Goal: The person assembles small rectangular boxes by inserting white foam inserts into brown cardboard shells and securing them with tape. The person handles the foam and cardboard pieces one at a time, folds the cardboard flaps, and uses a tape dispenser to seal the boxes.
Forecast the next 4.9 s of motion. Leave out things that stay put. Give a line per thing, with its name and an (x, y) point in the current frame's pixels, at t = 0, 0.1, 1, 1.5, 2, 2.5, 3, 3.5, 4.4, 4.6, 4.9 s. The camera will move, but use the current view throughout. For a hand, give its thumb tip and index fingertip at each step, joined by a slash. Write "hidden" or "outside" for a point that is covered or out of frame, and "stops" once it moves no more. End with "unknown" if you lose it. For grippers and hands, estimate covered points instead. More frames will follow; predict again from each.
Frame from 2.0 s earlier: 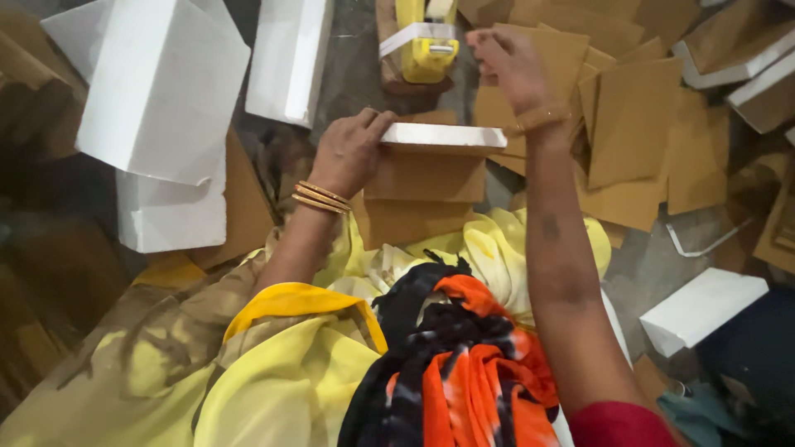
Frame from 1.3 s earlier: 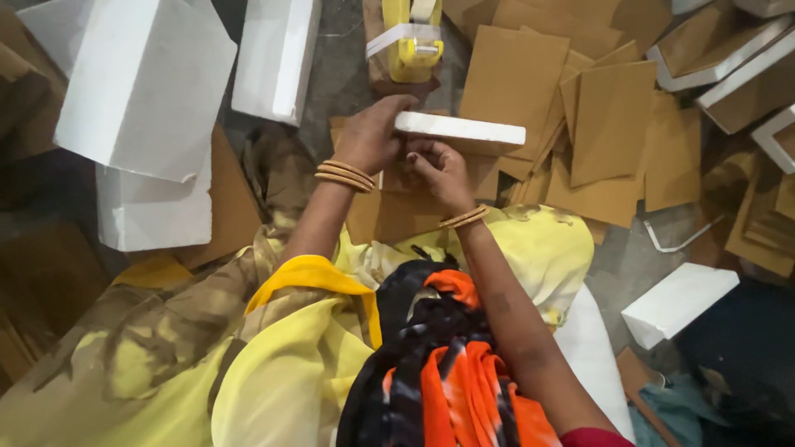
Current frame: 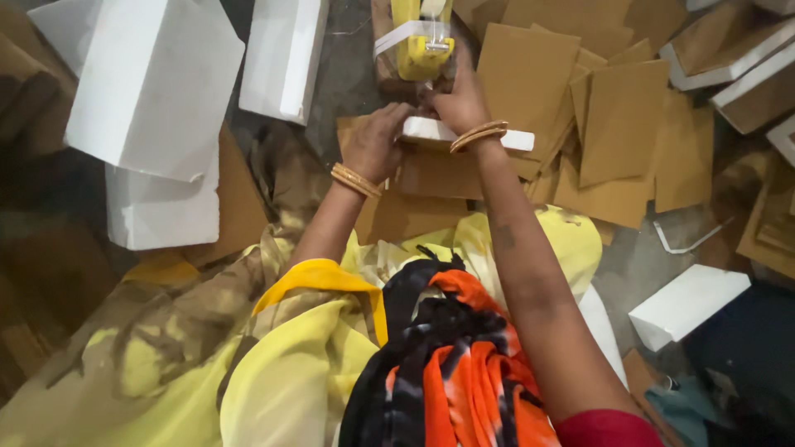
white foam corner piece lined with cardboard: (453, 159) (451, 164) (446, 170) (416, 155) hidden hidden hidden hidden hidden hidden hidden
white L-shaped foam piece: (283, 60) (283, 60) (283, 60) (283, 60) (283, 60) (283, 60) (283, 60) (249, 13) (385, 100) (372, 91) (383, 77)
creased brown cardboard sheet: (524, 84) (524, 84) (524, 84) (524, 84) (524, 84) (524, 84) (479, 26) (489, 54) (426, 156) stops
left hand: (401, 143)/(413, 114) (406, 155)/(417, 126) (399, 170)/(407, 140) (370, 181)/(363, 150) (370, 199)/(365, 172) (324, 160)/(294, 120) (338, 155)/(301, 105) (289, 93)/(253, 41) (387, 183)/(398, 169) (380, 172)/(394, 158) (389, 169)/(404, 157)
right hand: (427, 94)/(447, 34) (419, 106)/(432, 65) (405, 117)/(414, 90) (440, 141)/(437, 115) unknown

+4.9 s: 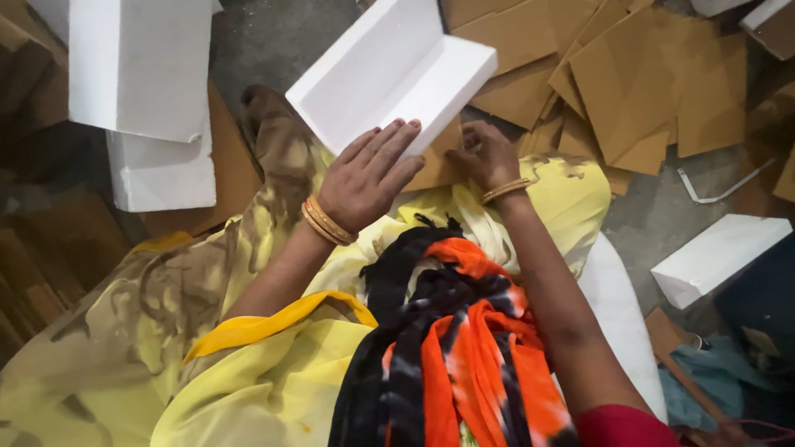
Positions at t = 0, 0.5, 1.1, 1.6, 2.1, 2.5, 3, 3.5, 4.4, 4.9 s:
white L-shaped foam piece: (390, 81) (406, 118) (395, 136) (407, 181) (389, 150) (390, 134) (391, 129) (396, 124) (387, 118) (377, 128)
creased brown cardboard sheet: (437, 161) (440, 184) (389, 86) (396, 116) (389, 108) (390, 103) (392, 94) (393, 90) hidden hidden
creased brown cardboard sheet: (502, 32) (502, 32) (502, 32) (502, 32) (502, 32) (502, 32) (502, 32) (502, 32) outside (410, 174)
left hand: (401, 170)/(416, 157) (392, 215)/(409, 202) (383, 166)/(387, 120) (375, 173)/(396, 155) (369, 140)/(375, 107) (364, 124)/(356, 101) (365, 103)/(340, 91) (394, 128)/(364, 99) (388, 121)/(370, 100) (381, 128)/(365, 106)
right hand: (449, 153)/(462, 130) (464, 83)/(458, 67) (449, 101)/(450, 84) (458, 98)/(465, 91) (411, 157)/(422, 118) (415, 132)/(432, 86) (427, 105)/(428, 87) (420, 101)/(424, 71) (502, 15)/outside (482, 154)/(483, 143)

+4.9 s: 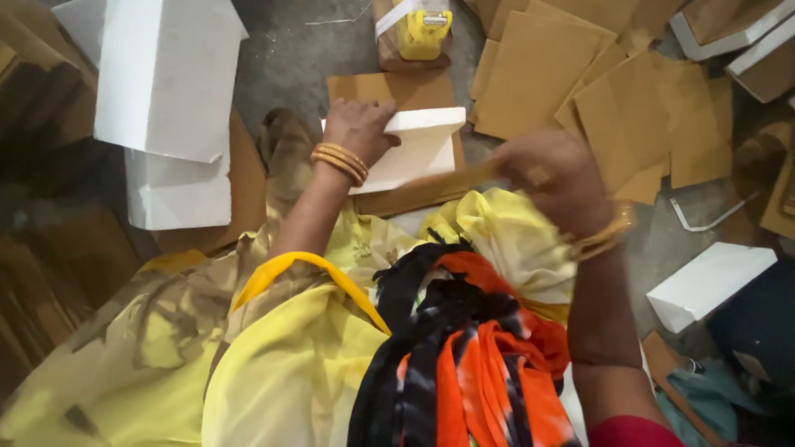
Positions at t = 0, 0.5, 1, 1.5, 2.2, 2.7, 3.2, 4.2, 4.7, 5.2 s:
white L-shaped foam piece: (400, 140) (402, 130) (405, 124) (404, 119) (399, 115) (402, 116) (400, 112) (409, 116) (413, 132) (418, 143)
creased brown cardboard sheet: (441, 184) (395, 182) (409, 156) (407, 157) (408, 156) (419, 149) (411, 152) (422, 158) (417, 170) (425, 170)
left hand: (399, 141)/(385, 119) (409, 137)/(388, 120) (388, 135)/(387, 121) (384, 142)/(388, 116) (382, 122)/(385, 106) (389, 124)/(389, 116) (387, 120)/(388, 108) (395, 122)/(399, 107) (402, 137)/(407, 119) (407, 143)/(412, 125)
right hand: (503, 167)/(503, 157) (411, 153)/(415, 143) (432, 161)/(433, 149) (415, 163)/(419, 145) (421, 125)/(451, 79) (499, 19)/(472, 23) (443, 130)/(446, 128) (454, 68)/(469, 20) (449, 116)/(448, 71) (468, 124)/(466, 98)

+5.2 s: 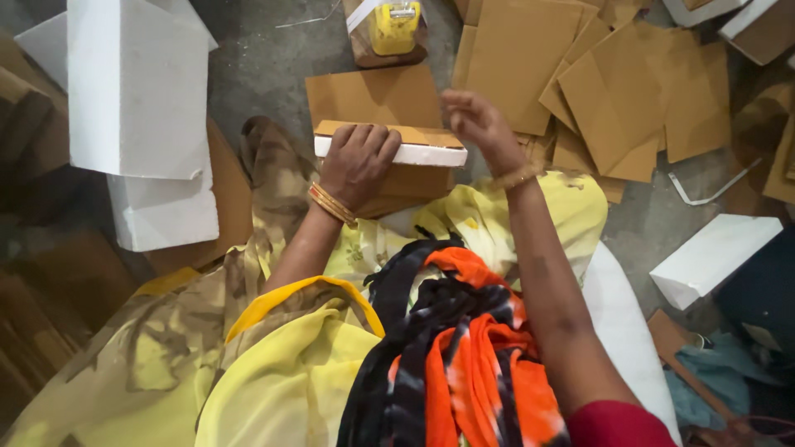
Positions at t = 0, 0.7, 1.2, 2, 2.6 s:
white L-shaped foam piece: (400, 154) (412, 128) (423, 109) (440, 109) (439, 106)
creased brown cardboard sheet: (404, 184) (410, 165) (418, 148) (449, 142) (428, 151)
left hand: (389, 155)/(392, 137) (351, 142)/(361, 116) (378, 125)/(381, 97) (402, 128)/(385, 88) (400, 137)/(390, 107)
right hand: (448, 130)/(445, 104) (474, 113)/(464, 99) (408, 70)/(407, 68) (402, 147)/(398, 144) (402, 72)/(418, 11)

